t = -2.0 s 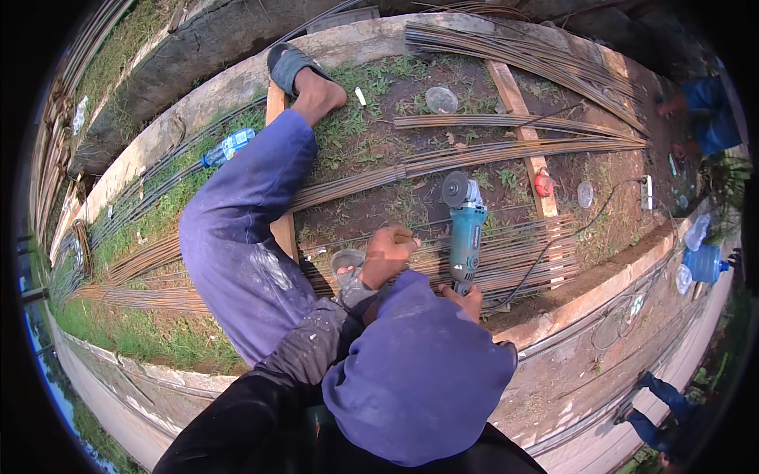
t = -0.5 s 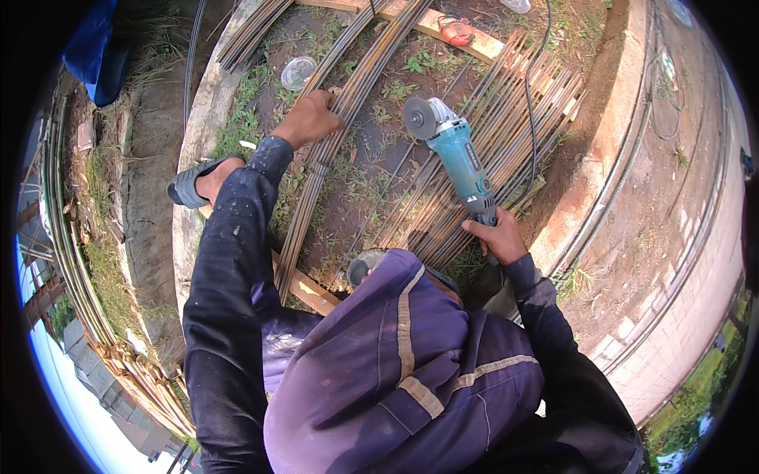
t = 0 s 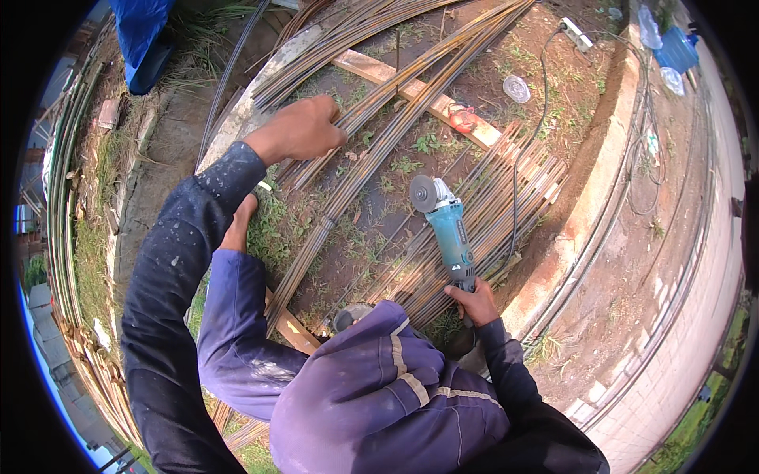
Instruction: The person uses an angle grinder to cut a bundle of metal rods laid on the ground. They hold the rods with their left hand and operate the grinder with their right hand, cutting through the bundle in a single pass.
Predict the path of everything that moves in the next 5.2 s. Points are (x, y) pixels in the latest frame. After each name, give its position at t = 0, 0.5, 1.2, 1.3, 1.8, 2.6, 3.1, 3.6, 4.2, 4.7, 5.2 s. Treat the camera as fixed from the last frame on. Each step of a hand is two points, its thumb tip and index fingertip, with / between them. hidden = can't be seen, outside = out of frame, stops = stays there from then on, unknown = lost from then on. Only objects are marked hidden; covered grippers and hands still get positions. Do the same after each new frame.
teal angle grinder: (448, 231) (447, 229) (415, 231) (403, 226) (382, 222) stops
left hand: (341, 136)/(325, 129) (287, 83)/(279, 67) (305, 158)/(293, 159) (299, 197)/(298, 206) (412, 240)/(407, 236) (427, 241)/(419, 239) (421, 236)/(415, 238) (423, 257)/(424, 265) (424, 249)/(419, 250) (420, 238)/(416, 248) (418, 232)/(415, 249)
right hand: (448, 288)/(456, 288) (449, 288)/(457, 290) (429, 286)/(442, 280) (422, 278)/(436, 271) (417, 270)/(434, 257) (425, 270)/(439, 259) (421, 266)/(436, 254) (423, 264)/(435, 255) stops

